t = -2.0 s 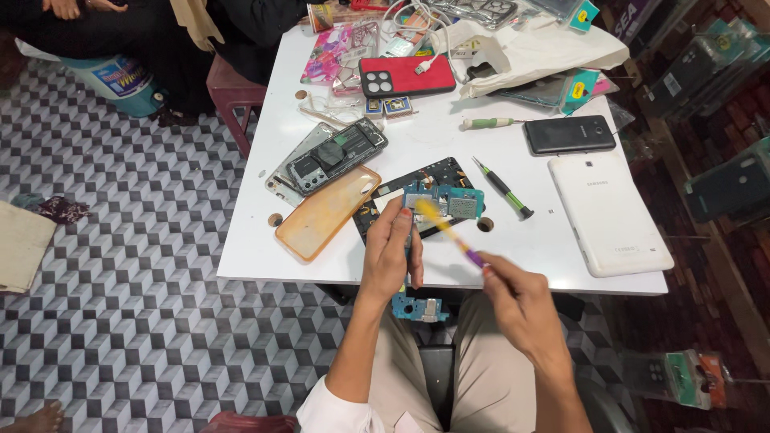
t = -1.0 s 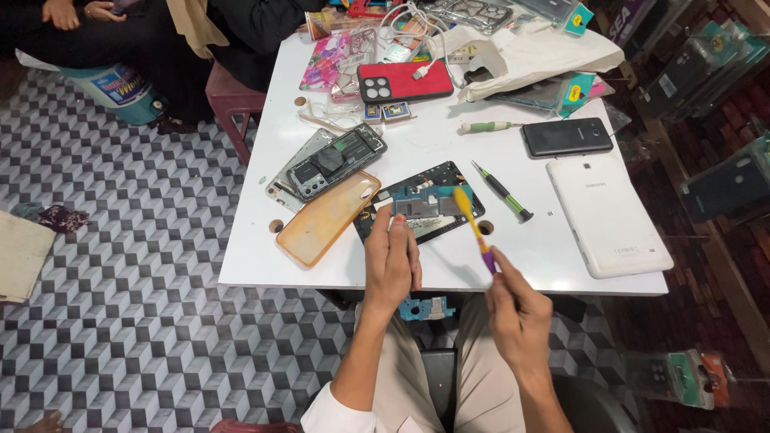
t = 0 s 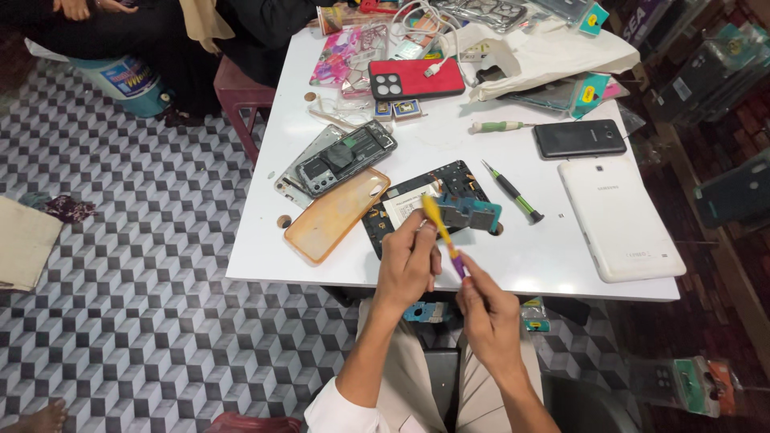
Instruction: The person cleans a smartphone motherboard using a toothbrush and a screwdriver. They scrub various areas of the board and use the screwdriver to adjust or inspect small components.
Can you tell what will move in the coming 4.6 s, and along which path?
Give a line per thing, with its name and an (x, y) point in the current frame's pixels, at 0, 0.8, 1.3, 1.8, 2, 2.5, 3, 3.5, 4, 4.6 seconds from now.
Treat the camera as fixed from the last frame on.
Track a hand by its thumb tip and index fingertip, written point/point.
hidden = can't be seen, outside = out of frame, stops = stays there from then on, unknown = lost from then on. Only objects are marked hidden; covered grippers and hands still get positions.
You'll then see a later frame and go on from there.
blue L-shaped motherboard: (451, 213) (455, 216) (451, 212) (457, 215) (444, 210) (454, 218) (465, 253) (466, 255) stops
yellow and purple toothbrush: (450, 245) (462, 250) (459, 260) (463, 242) (454, 278) (579, 205) (552, 217) (555, 221) (554, 223) (560, 226)
left hand: (429, 224)/(444, 221) (390, 227)/(442, 223) (379, 228)/(448, 235) (387, 227)/(439, 208) (382, 227)/(438, 204) (423, 221)/(438, 243) (442, 233)/(449, 226) (441, 242)/(451, 236) stops
right hand: (467, 281)/(461, 252) (481, 290)/(476, 261) (479, 299)/(474, 270) (480, 285)/(481, 250) (468, 310)/(462, 278) (538, 224)/(540, 208) (497, 246)/(492, 248) (500, 245)/(495, 244) (502, 247)/(495, 245) (506, 248)/(498, 247)

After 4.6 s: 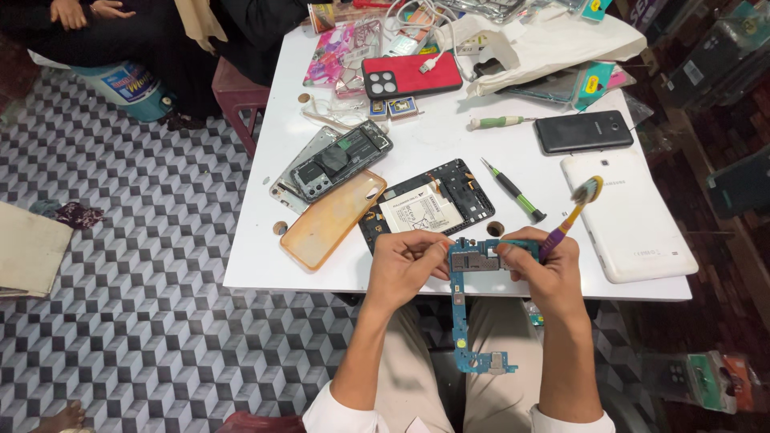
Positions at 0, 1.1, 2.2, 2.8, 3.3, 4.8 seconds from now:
yellow and purple toothbrush: (564, 225) (565, 230) (561, 236) (562, 233) (565, 234) (563, 261)
left hand: (443, 245)/(452, 243) (443, 251)/(449, 245) (448, 249)/(448, 245) (446, 247)/(449, 245) (434, 244)/(449, 245) (450, 272)/(459, 259)
right hand: (507, 250)/(499, 248) (504, 252)/(497, 251) (500, 250)/(497, 251) (499, 250)/(496, 250) (504, 250)/(498, 249) (498, 271)/(495, 269)

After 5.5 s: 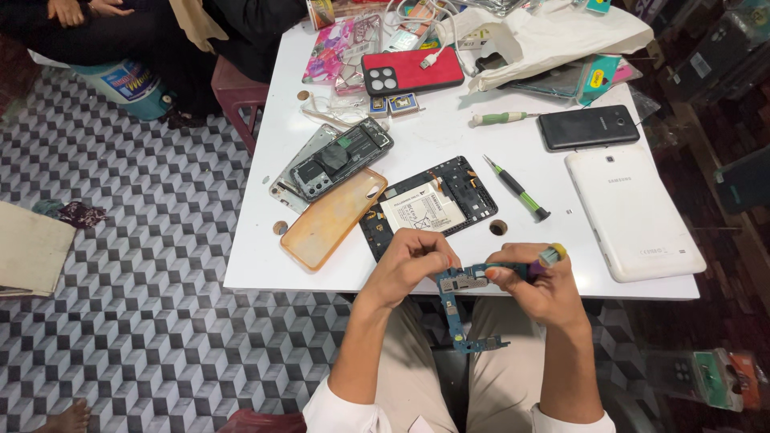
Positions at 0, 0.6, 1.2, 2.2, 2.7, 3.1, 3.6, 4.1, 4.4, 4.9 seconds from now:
blue L-shaped motherboard: (460, 280) (463, 279) (459, 282) (465, 279) (471, 251) (464, 237) (456, 228) (460, 250) (452, 232) (441, 222)
yellow and purple toothbrush: (543, 262) (544, 251) (533, 255) (526, 246) (528, 221) (547, 203) (567, 208) (564, 200) (580, 207) (473, 254)
left hand: (443, 262)/(450, 270) (453, 262)/(462, 258) (449, 262)/(455, 261) (450, 261)/(458, 250) (444, 245)/(444, 231) (440, 232)/(440, 226) (434, 229)/(431, 231) (443, 242)/(446, 229) (414, 222)/(466, 227) (409, 206)/(436, 256)
right hand: (492, 273)/(491, 271) (500, 267)/(497, 264) (496, 274)/(491, 271) (491, 263)/(483, 269) (529, 225)/(490, 210) (493, 243)/(487, 229) (501, 247)/(493, 232) (506, 240)/(493, 226) (503, 235)/(508, 199) (500, 284)/(481, 258)

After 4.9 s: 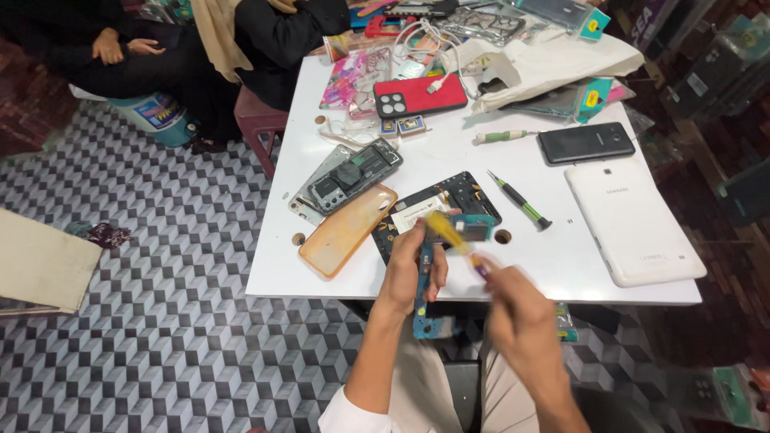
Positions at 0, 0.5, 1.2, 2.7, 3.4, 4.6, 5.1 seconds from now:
yellow and purple toothbrush: (475, 261) (460, 265) (453, 256) (442, 283) (445, 283) stops
left hand: (415, 218)/(441, 264) (395, 211)/(459, 218) (382, 227)/(461, 223) (379, 229)/(466, 254) (401, 221)/(464, 266) (396, 219)/(456, 229) (398, 220)/(456, 232)
right hand: (502, 289)/(483, 264) (469, 295)/(462, 266) (471, 293)/(460, 261) (461, 322)/(451, 288) (461, 323)/(451, 290) stops

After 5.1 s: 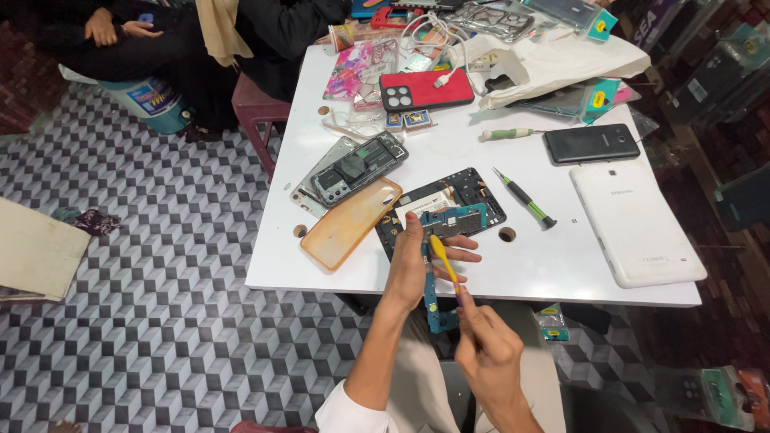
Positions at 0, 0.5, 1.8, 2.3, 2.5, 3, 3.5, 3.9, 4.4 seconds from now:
blue L-shaped motherboard: (442, 229) (439, 229) (438, 229) (446, 239) (442, 239) (448, 238) (445, 242) stops
yellow and purple toothbrush: (455, 281) (464, 281) (463, 276) (453, 266) (464, 269) (476, 267) (473, 278) (481, 281) (484, 275)
left hand: (406, 214)/(463, 228) (406, 213)/(461, 229) (404, 212)/(459, 236) (404, 226)/(459, 255) (398, 231)/(458, 240) (418, 218)/(458, 242) (420, 217)/(456, 243) (419, 219)/(461, 248) (421, 220)/(461, 252)
right hand: (465, 323)/(462, 286) (472, 320)/(471, 282) (470, 314)/(470, 277) (461, 305)/(463, 270) (467, 301)/(464, 277) (478, 303)/(483, 271) (482, 313)/(480, 280) (492, 320)/(488, 282) (488, 306)/(492, 277)

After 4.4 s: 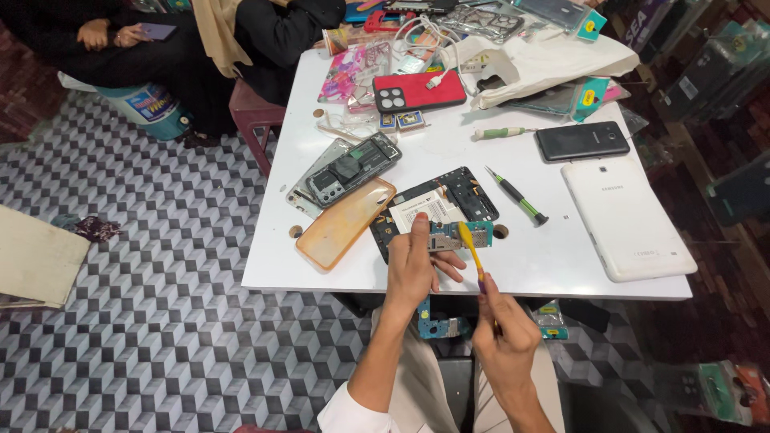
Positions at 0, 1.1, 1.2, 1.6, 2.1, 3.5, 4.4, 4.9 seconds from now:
yellow and purple toothbrush: (480, 271) (500, 274) (502, 270) (503, 269) (501, 264) (473, 281) (468, 275) (474, 272)
left hand: (417, 216)/(457, 249) (415, 211)/(455, 243) (414, 213)/(452, 245) (414, 212)/(454, 243) (464, 249)/(462, 247) (411, 218)/(452, 239) (416, 214)/(458, 231) (416, 216)/(460, 230)
right hand: (484, 302)/(487, 273) (501, 309)/(507, 273) (503, 308)/(509, 275) (505, 310)/(509, 275) (506, 302)/(510, 267) (480, 315)/(480, 284) (478, 314)/(473, 279) (480, 310)/(480, 280)

